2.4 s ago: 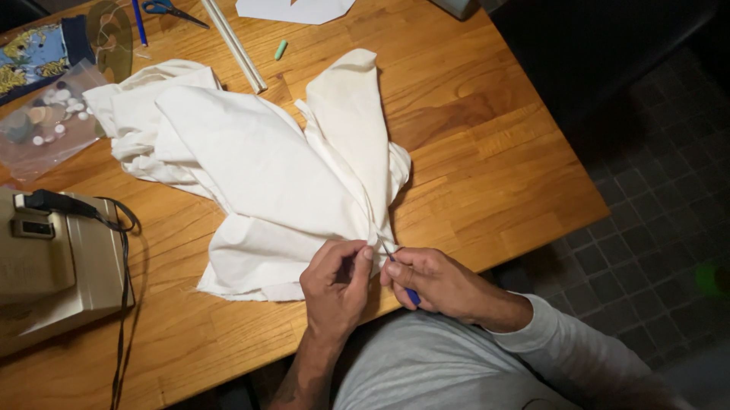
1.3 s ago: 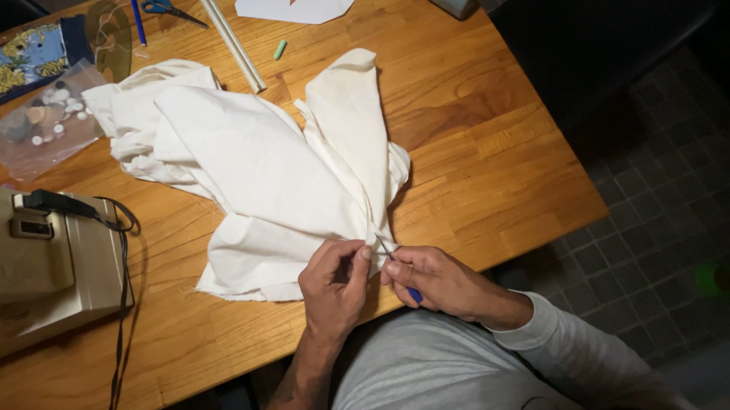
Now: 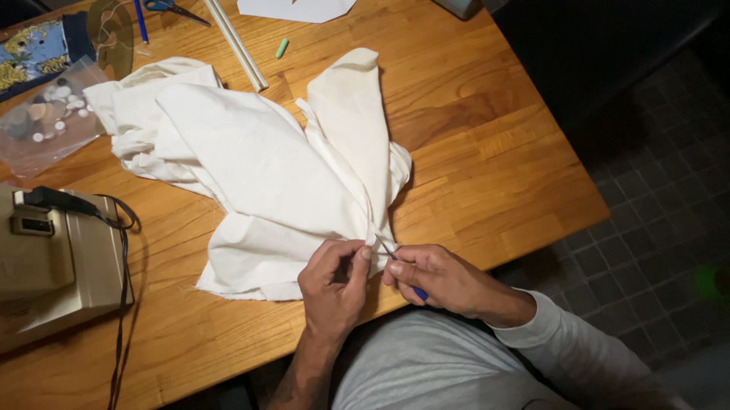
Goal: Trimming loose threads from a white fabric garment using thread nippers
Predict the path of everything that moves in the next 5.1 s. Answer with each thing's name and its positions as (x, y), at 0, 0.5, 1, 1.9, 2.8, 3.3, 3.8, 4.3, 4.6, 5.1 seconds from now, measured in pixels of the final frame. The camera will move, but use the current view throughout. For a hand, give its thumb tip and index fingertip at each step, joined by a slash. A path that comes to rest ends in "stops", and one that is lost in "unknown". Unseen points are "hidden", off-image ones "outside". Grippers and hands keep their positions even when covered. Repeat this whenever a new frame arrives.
blue-handled thread nippers: (407, 277) (421, 235) (440, 215) (417, 274) (423, 273) (424, 273) (424, 272) (426, 273) (417, 251) (430, 216)
white fabric garment: (299, 187) (302, 185) (309, 185) (320, 184) stops
left hand: (366, 248)/(367, 245) (372, 238)/(368, 239) (376, 224)/(376, 232) (397, 237)/(394, 244) (396, 241)/(395, 247) (396, 240)/(396, 246) (396, 240)/(394, 246) (396, 240)/(394, 247) (394, 240)/(392, 247) (405, 222)/(386, 228)
right hand: (389, 264)/(395, 284) (395, 235)/(392, 225) (417, 210)/(415, 213) (411, 254)/(417, 278) (411, 254)/(404, 276) (412, 253)/(405, 276) (412, 252)/(404, 275) (412, 253)/(405, 274) (414, 254)/(408, 276) (408, 218)/(418, 225)

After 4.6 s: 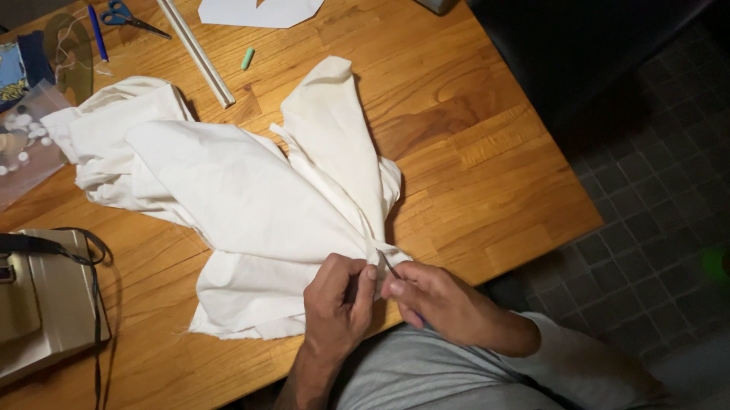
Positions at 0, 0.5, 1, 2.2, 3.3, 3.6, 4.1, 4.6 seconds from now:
blue-handled thread nippers: (396, 276) (408, 237) (457, 229) (399, 260) (406, 230) (422, 220) (421, 255) (407, 264)
white fabric garment: (287, 214) (287, 210) (302, 220) stops
left hand: (369, 269)/(368, 275) (380, 248)/(361, 253) (386, 253)/(386, 258) (382, 261)/(379, 276) (380, 261)/(379, 274) (385, 264)/(382, 279) (388, 265)/(382, 279) (391, 265)/(385, 277)
right hand: (391, 282)/(389, 301) (386, 240)/(397, 246) (430, 231)/(432, 221) (402, 272)/(404, 294) (389, 246)/(414, 241) (412, 225)/(418, 219) (422, 267)/(415, 255) (409, 268)/(409, 286)

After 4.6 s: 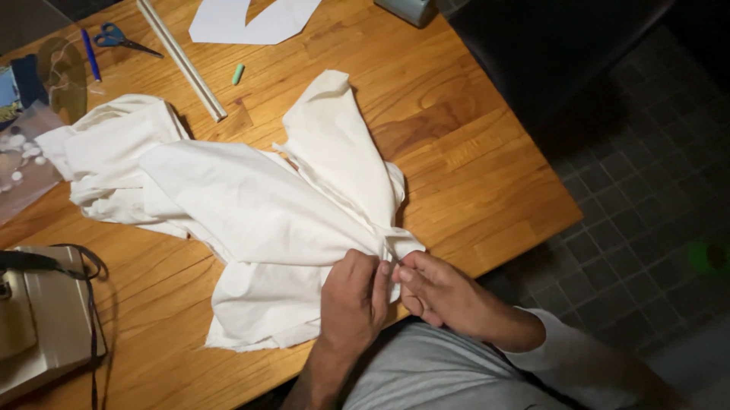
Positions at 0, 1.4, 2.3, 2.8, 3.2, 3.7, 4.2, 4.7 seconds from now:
blue-handled thread nippers: (399, 264) (399, 251) (440, 211) (421, 230) (406, 244) (407, 248) (431, 243) (420, 219)
left hand: (383, 265)/(378, 277) (383, 265)/(376, 280) (383, 237)/(379, 242) (396, 256)/(392, 259) (391, 257)/(390, 262) (392, 257)/(389, 263) (392, 255)/(389, 263) (393, 252)/(386, 254)
right hand: (401, 268)/(403, 286) (401, 257)/(403, 273) (415, 210)/(419, 211) (439, 251)/(430, 272) (409, 251)/(415, 275) (410, 253)/(415, 274) (419, 248)/(423, 248) (402, 227)/(403, 225)

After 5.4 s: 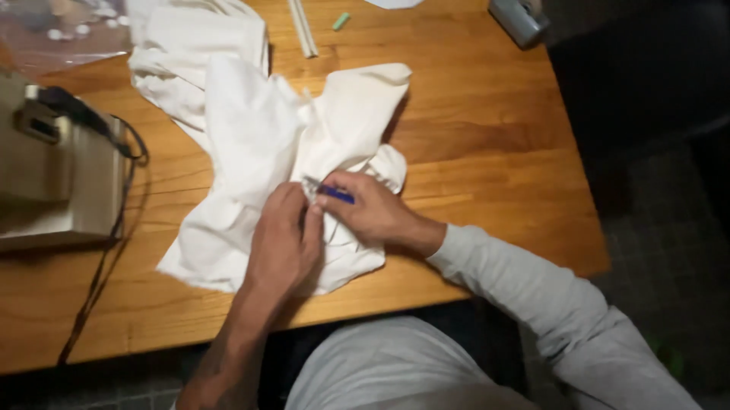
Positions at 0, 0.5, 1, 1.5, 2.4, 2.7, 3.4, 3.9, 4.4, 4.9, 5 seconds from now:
blue-handled thread nippers: (331, 191) (322, 172) (332, 209) (321, 212) (319, 211) (318, 214) (322, 212) (345, 187) (353, 193) (322, 228) (321, 228)
white fabric garment: (285, 177) (244, 194) (245, 179) (245, 182) (247, 187) (244, 187) (247, 186) (252, 188) (251, 190) (252, 184) (253, 183)
left hand: (315, 205)/(308, 215) (273, 214)/(278, 222) (298, 213)/(301, 218) (296, 216)/(300, 218) (301, 215)/(302, 219) (299, 216)/(301, 220) (302, 217)/(303, 220) stops
right hand: (317, 199)/(319, 196) (303, 178)/(308, 181) (342, 217)/(345, 245) (328, 219)/(340, 251) (325, 214)/(340, 246) (323, 222)/(340, 247) (326, 218)/(342, 251) (318, 203)/(327, 197) (334, 201)/(351, 205) (333, 232)/(337, 260) (332, 233)/(334, 260)

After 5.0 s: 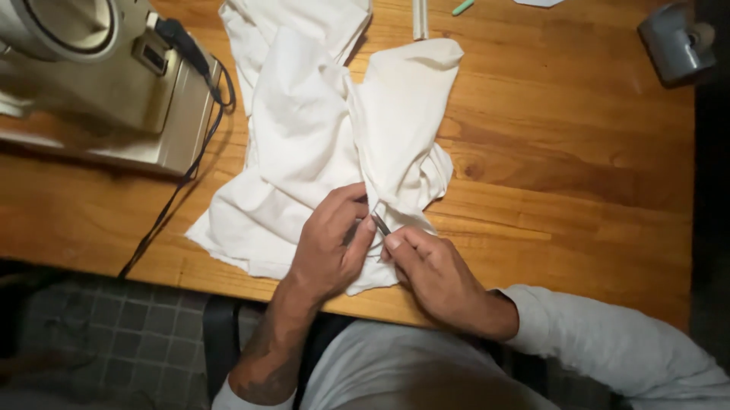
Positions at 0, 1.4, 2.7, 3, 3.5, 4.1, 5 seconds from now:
blue-handled thread nippers: (383, 228) (407, 227) (397, 216) (407, 199) (411, 187) (399, 210) (426, 207)
left hand: (375, 217)/(370, 219) (375, 217)/(370, 218) (383, 190)/(375, 205) (381, 192)/(371, 200) (384, 215)/(370, 229) (379, 209)/(367, 227) (382, 210)/(369, 223)
right hand: (394, 237)/(387, 263) (386, 233)/(400, 232) (391, 223)/(401, 255) (390, 204)/(406, 214) (415, 193)/(427, 230) (407, 219)/(411, 253) (415, 219)/(425, 219)

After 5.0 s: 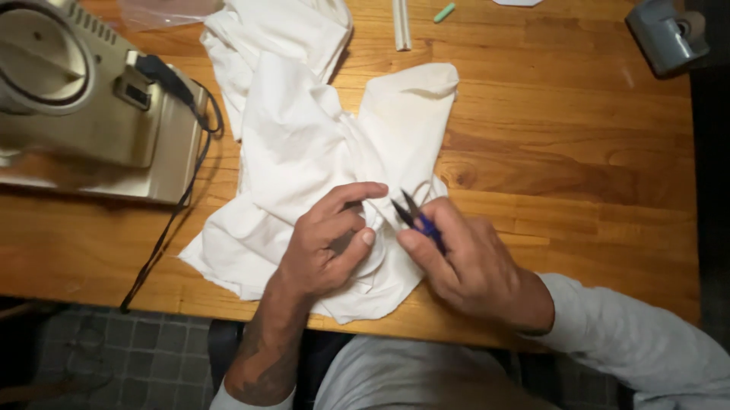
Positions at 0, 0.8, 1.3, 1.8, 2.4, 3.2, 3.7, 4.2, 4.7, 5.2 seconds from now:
blue-handled thread nippers: (420, 221) (424, 212) (459, 198) (457, 242) (415, 229) (410, 226) (459, 214) (490, 195) (478, 247) (426, 224)
left hand: (373, 230)/(362, 242) (401, 221)/(381, 221) (399, 227)/(395, 233) (402, 230)/(399, 237) (401, 234)/(397, 242) (402, 234)/(396, 244) (400, 233)/(398, 235) (414, 218)/(410, 225) stops
right hand: (409, 235)/(420, 233) (393, 215)/(394, 206) (432, 204)/(432, 199) (440, 253)/(447, 275) (420, 241)/(428, 268) (415, 235)/(429, 264) (423, 228)/(439, 184) (455, 200)/(455, 199) (477, 249)/(458, 260) (430, 232)/(422, 262)

